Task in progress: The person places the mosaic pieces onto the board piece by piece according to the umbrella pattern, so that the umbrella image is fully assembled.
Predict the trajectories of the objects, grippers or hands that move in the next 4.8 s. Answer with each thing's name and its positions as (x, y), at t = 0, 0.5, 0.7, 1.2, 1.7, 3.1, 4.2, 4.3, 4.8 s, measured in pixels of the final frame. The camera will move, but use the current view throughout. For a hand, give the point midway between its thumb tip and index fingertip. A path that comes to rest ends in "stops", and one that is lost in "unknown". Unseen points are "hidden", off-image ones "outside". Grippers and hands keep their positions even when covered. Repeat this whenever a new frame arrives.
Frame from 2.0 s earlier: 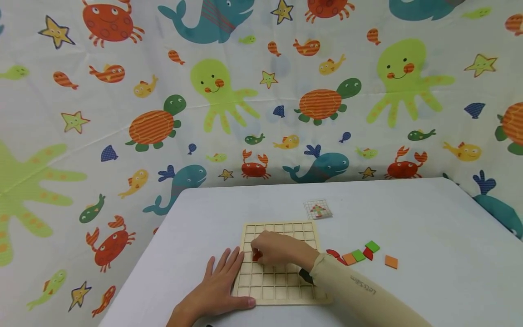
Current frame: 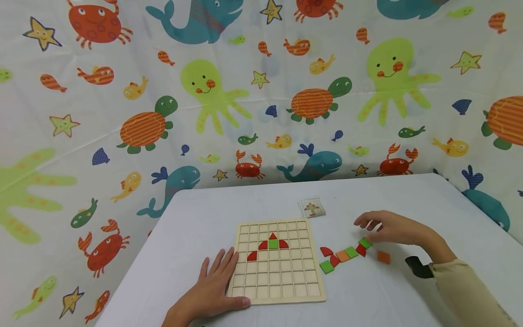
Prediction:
green square tile: (365, 243) (365, 243) (365, 242) (363, 241) (362, 231) (324, 235) (269, 248) (267, 251) (263, 256)
right hand: (357, 235) (362, 246) (362, 245) (361, 245) (359, 237) (318, 242) (264, 254) (262, 256) (259, 260)

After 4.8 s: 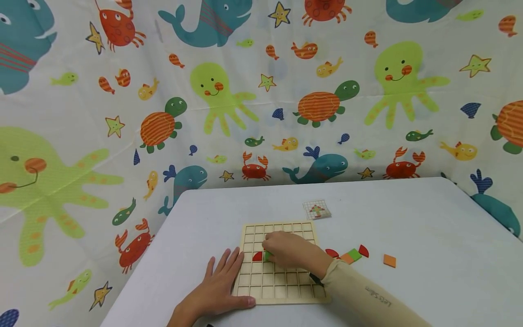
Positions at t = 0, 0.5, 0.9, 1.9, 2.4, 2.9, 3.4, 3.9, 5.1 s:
orange square tile: (390, 261) (390, 261) (390, 261) (390, 261) (390, 261) (390, 261) (390, 261) (390, 259) (377, 249)
right hand: (265, 260) (262, 260) (263, 263) (279, 254) (312, 250) (352, 256) (382, 263) (385, 263) (373, 255)

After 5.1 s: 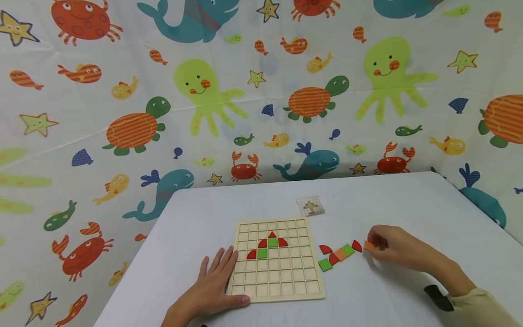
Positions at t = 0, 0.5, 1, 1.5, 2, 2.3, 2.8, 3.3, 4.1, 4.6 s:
orange square tile: (369, 246) (352, 246) (325, 246) (300, 248) (283, 248) (279, 250) (275, 254) stops
right hand: (365, 252) (347, 252) (319, 252) (295, 253) (276, 252) (271, 255) (272, 259) (270, 259) (265, 255) (287, 252)

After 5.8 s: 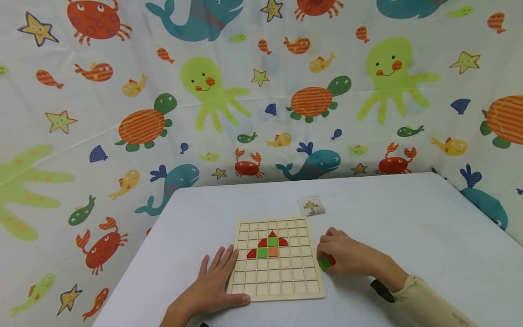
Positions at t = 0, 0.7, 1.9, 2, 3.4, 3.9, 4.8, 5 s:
green square tile: (324, 263) (324, 262) (321, 253) (319, 253) (287, 244) (287, 251) stops
right hand: (318, 270) (317, 271) (313, 259) (310, 260) (280, 251) (278, 256) stops

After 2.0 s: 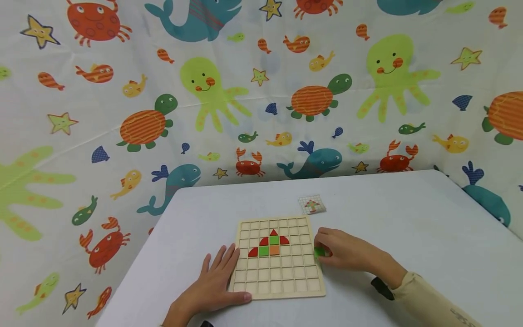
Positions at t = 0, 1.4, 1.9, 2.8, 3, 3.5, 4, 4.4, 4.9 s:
green square tile: (320, 252) (288, 243) (288, 250) stops
right hand: (311, 259) (281, 250) (279, 254) (279, 257) (279, 255) (281, 258) (279, 251) (290, 248) (311, 250)

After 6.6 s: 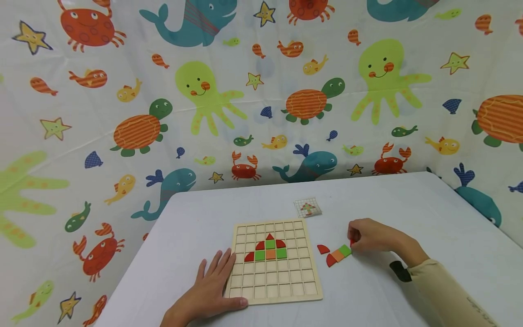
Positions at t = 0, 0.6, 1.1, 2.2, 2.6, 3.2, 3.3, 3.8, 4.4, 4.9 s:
red quarter-circle tile: (353, 241) (339, 235) (320, 239) (293, 247) (293, 250) stops
right hand: (348, 246) (331, 240) (312, 241) (283, 255) (286, 255) (287, 258) (287, 257) (287, 255) (280, 257) (289, 247)

